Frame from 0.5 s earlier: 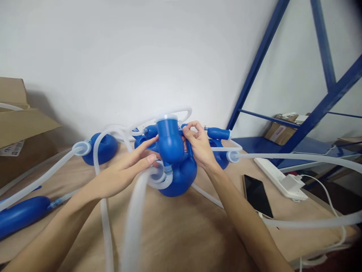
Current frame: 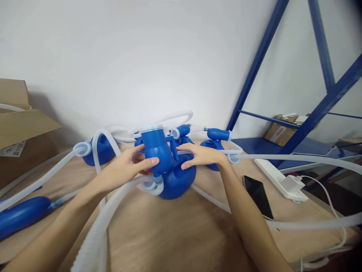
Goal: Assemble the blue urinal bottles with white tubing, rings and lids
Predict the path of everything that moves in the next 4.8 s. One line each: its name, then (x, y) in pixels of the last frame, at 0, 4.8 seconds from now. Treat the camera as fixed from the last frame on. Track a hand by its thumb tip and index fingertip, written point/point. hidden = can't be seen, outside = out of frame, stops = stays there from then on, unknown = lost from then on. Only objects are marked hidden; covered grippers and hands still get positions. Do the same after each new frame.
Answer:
blue urinal bottle: (178, 178) (238, 153)
blue funnel cup with handle: (157, 150) (247, 136)
white corrugated tube with cap: (99, 227) (249, 119)
right hand: (178, 167)/(171, 152) (152, 201)/(144, 163)

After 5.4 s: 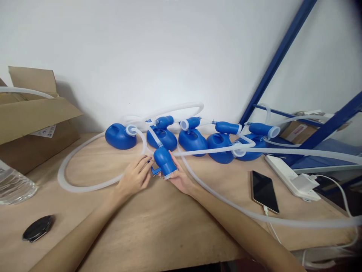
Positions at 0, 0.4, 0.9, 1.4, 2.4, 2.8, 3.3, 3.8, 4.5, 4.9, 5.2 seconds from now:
blue funnel cup with handle: (164, 162) (165, 162) (164, 162) (161, 165) (160, 167) (158, 163) (158, 165) (158, 163) (158, 166) stops
translucent round lid: (171, 175) (168, 175) (165, 176) (168, 178) (167, 178) (167, 171) (167, 171) (168, 168) (174, 160) stops
left hand: (149, 168)/(155, 159) (150, 171)/(151, 171) (149, 172)/(150, 176) (152, 173)/(152, 172) (156, 177)/(155, 179) (156, 174)/(153, 176) (159, 177)/(154, 178) (158, 173)/(153, 175) (160, 176)/(154, 177) stops
right hand: (169, 175)/(167, 152) (168, 173)/(162, 159) (162, 176)/(161, 162) (164, 178)/(161, 162) (164, 176)/(158, 165) (160, 181)/(171, 166) (161, 180)/(172, 165) (163, 176)/(173, 163) (169, 174)/(169, 174) (165, 178)/(167, 178) (169, 175)/(170, 178)

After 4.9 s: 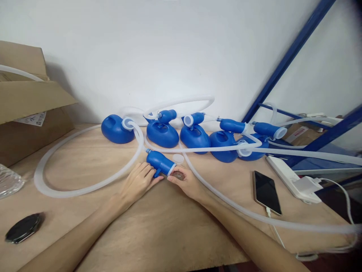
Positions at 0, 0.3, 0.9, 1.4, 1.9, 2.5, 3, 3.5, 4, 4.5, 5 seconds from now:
blue funnel cup with handle: (160, 162) (161, 164) (160, 165) (169, 170) (170, 171) (168, 172) (172, 168) (171, 177) (169, 181) (174, 176) (183, 159)
white corrugated tube with cap: (42, 187) (42, 187) (42, 187) (46, 184) (52, 180) (45, 182) (45, 184) (44, 184) (46, 183) stops
left hand: (161, 175)/(156, 175) (161, 175)/(155, 175) (155, 171)/(153, 173) (155, 175)/(158, 169) (152, 161)/(154, 163) (151, 158)/(147, 173) (148, 159)/(147, 162) (154, 183)/(156, 168) (155, 186)/(144, 179) (156, 181)/(140, 179) (142, 169)/(137, 171)
right hand: (167, 176)/(169, 176) (170, 173)/(172, 176) (175, 171)/(173, 172) (168, 184)/(172, 162) (175, 187)/(174, 164) (173, 188)/(169, 170) (177, 183)/(175, 163) (178, 190)/(172, 172) (173, 194)/(171, 179) (176, 188)/(178, 175) (188, 157)/(189, 151)

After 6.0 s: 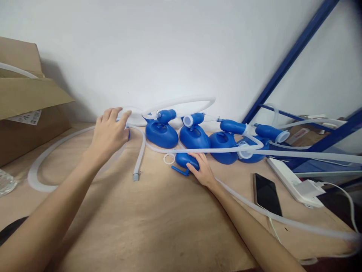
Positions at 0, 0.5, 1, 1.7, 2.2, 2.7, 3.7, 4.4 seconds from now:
blue urinal bottle: (127, 134) (113, 130) (128, 138) (118, 146) (118, 146) (118, 148) (117, 148) (114, 148)
blue funnel cup with handle: (186, 161) (162, 164) stops
white corrugated tube with cap: (35, 184) (35, 184) (81, 206) (83, 216) (82, 216) (82, 227) (81, 256) (81, 256)
left hand: (131, 127)/(131, 112) (132, 134)/(129, 120) (130, 137)/(127, 122) (133, 143)/(124, 132) (132, 143)/(123, 133) (132, 145)/(124, 132) (130, 146)/(123, 133) (127, 146)/(121, 134)
right hand: (188, 163)/(187, 154) (152, 141)/(148, 138) (132, 129)/(135, 127) (126, 127)/(131, 120) (140, 133)/(136, 131) unknown

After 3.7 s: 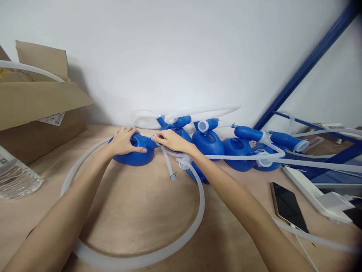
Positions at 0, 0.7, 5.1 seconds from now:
blue urinal bottle: (134, 151) (131, 151) (99, 136)
white plastic ring: (156, 139) (157, 140) (176, 178)
left hand: (147, 149)/(139, 136) (144, 150)/(137, 137) (153, 159)/(149, 150)
right hand: (151, 137)/(159, 144) (157, 138)/(167, 145) (192, 145)/(188, 139)

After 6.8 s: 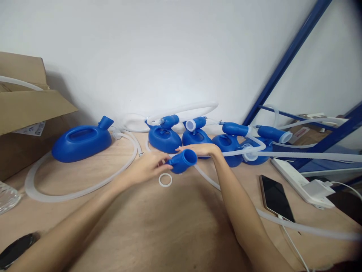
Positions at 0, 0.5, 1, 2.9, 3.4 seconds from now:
blue funnel cup with handle: (183, 161) (66, 113) (74, 125) (84, 120) (84, 120)
blue urinal bottle: (165, 140) (165, 140) (165, 140) (174, 142) (178, 138)
blue funnel cup with handle: (170, 121) (170, 121) (170, 121) (169, 115) (175, 108)
white corrugated tube with cap: (201, 105) (201, 105) (201, 105) (224, 66) (231, 61)
left hand: (171, 164)/(170, 163) (77, 125)/(71, 124) (86, 134)/(74, 135) (150, 135)/(153, 138) (149, 123)/(144, 117)
right hand: (178, 152)/(177, 154) (181, 153)/(179, 148) (182, 154)/(180, 148) (178, 127)/(174, 109) (182, 123)/(180, 106)

